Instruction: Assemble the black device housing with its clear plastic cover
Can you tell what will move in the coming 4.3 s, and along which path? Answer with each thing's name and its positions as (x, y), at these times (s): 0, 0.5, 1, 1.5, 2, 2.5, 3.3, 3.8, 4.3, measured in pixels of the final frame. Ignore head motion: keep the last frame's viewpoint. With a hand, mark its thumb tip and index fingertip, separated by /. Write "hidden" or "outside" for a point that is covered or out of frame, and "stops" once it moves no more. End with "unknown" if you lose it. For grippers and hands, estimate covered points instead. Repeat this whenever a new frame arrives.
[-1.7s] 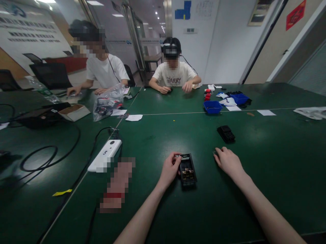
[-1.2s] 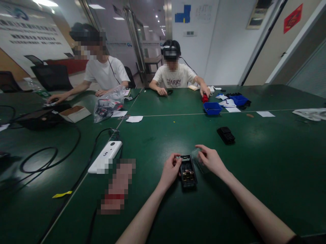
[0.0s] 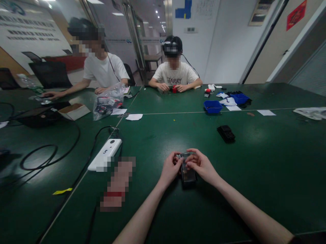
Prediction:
black device housing: (188, 171) (188, 170) (188, 170) (189, 167) (222, 162) (248, 158) (252, 158) stops
black device housing: (226, 134) (226, 134) (226, 134) (226, 134) (226, 134) (226, 134) (226, 132) (218, 134) (186, 165)
left hand: (184, 158)/(182, 156) (183, 157)/(182, 156) (185, 160)/(183, 156) (186, 160)/(182, 155) (186, 158)/(183, 156) (186, 159)/(185, 158) (186, 159)/(186, 160) (186, 159)/(185, 161) (178, 154)/(180, 152)
right hand: (187, 164)/(186, 153) (189, 163)/(186, 153) (188, 163)/(186, 152) (188, 164)/(186, 149) (225, 155)/(220, 142) (241, 157)/(236, 145) (226, 136)/(231, 132) (217, 136)/(222, 133) (191, 159)/(189, 172)

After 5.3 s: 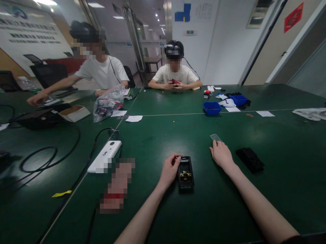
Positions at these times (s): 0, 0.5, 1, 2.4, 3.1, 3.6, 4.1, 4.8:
black device housing: (185, 174) (185, 174) (186, 174) (186, 174) (186, 173) (185, 168) (201, 145) (225, 136)
clear plastic cover: (216, 140) (196, 155) hidden (186, 169) (186, 171) (185, 167) (199, 146) hidden
left hand: (182, 158)/(183, 158) (181, 157)/(183, 158) (181, 158)/(183, 158) (181, 158)/(182, 158) (181, 158)/(183, 158) (182, 158)/(180, 155) (181, 157)/(178, 151) (182, 158)/(181, 158)
right hand: (210, 147)/(212, 142) (194, 157)/(195, 153) (199, 156)/(196, 154) (185, 165)/(185, 156) (186, 165)/(183, 157) (185, 162)/(183, 153) (200, 150)/(200, 136) (223, 140)/(220, 135)

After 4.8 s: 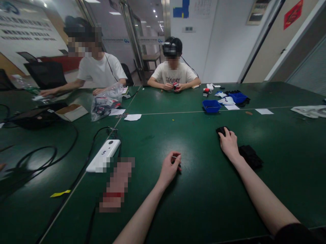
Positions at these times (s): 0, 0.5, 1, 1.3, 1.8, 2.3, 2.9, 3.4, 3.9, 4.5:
black device housing: (250, 157) (248, 155) (246, 152) (242, 146) (186, 169) (186, 173) stops
clear plastic cover: hidden hidden hidden hidden (245, 154) (245, 154) (236, 152) (204, 156) (196, 158) (187, 169)
right hand: (222, 138)/(219, 133) (232, 148)/(239, 138) (240, 149)/(246, 142) (233, 145)/(242, 136) (190, 157)/(184, 158) (204, 155)/(201, 154) (231, 151)/(236, 148) (204, 156)/(200, 151) (194, 154)/(194, 145) (185, 167)/(186, 154)

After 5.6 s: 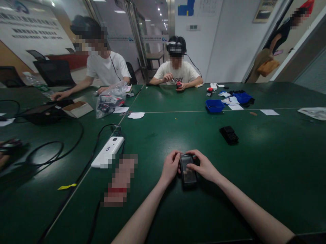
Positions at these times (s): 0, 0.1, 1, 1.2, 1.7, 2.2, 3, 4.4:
black device housing: (188, 171) (188, 172) (188, 166) (190, 164) (237, 155) (250, 156) (256, 158) (256, 158)
black device housing: (229, 135) (229, 135) (229, 135) (229, 135) (229, 135) (229, 135) (227, 136) (188, 161)
left hand: (182, 154)/(183, 156) (183, 155)/(183, 156) (184, 156)/(181, 153) (185, 155)/(182, 153) (184, 155)/(183, 155) (184, 155)/(183, 156) (184, 156)/(184, 158) (178, 151)/(180, 148)
right hand: (188, 165)/(185, 155) (188, 165)/(185, 154) (187, 165)/(185, 153) (190, 162)/(188, 148) (235, 160)/(230, 146) (247, 160)/(242, 148) (225, 139)/(233, 130) (193, 157)/(187, 163)

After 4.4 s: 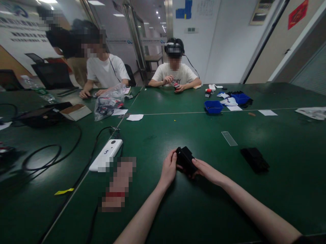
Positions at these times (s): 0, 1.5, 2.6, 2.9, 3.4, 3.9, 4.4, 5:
black device housing: (186, 163) (188, 176) (188, 177) (188, 177) (188, 177) (188, 177) (189, 175) (199, 151)
clear plastic cover: (229, 138) (198, 155) (187, 173) (187, 174) (188, 174) (188, 175) (189, 173) (198, 150)
left hand: (177, 153)/(179, 150) (184, 157)/(185, 162) (184, 158)/(184, 163) (184, 158)/(185, 162) (184, 158)/(185, 162) (183, 157)/(185, 162) (184, 159)/(184, 159) (181, 155)/(180, 151)
right hand: (192, 159)/(186, 165) (199, 156)/(196, 153) (188, 160)/(187, 157) (187, 161)/(186, 158) (188, 161)/(185, 158) (189, 161)/(184, 160) (190, 160)/(186, 158) (198, 153)/(197, 139)

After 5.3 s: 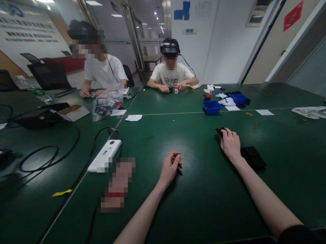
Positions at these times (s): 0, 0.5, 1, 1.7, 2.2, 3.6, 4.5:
black device housing: (253, 159) (253, 159) (249, 155) (248, 144) (188, 171) (186, 174) (186, 175)
clear plastic cover: hidden hidden hidden (243, 152) (243, 152) (203, 156) (187, 167)
right hand: (222, 137)/(220, 130) (223, 136)/(222, 133) (239, 148)/(251, 140) (240, 140)/(248, 132) (193, 157)/(186, 155) (204, 156)/(200, 149) (187, 167)/(188, 152)

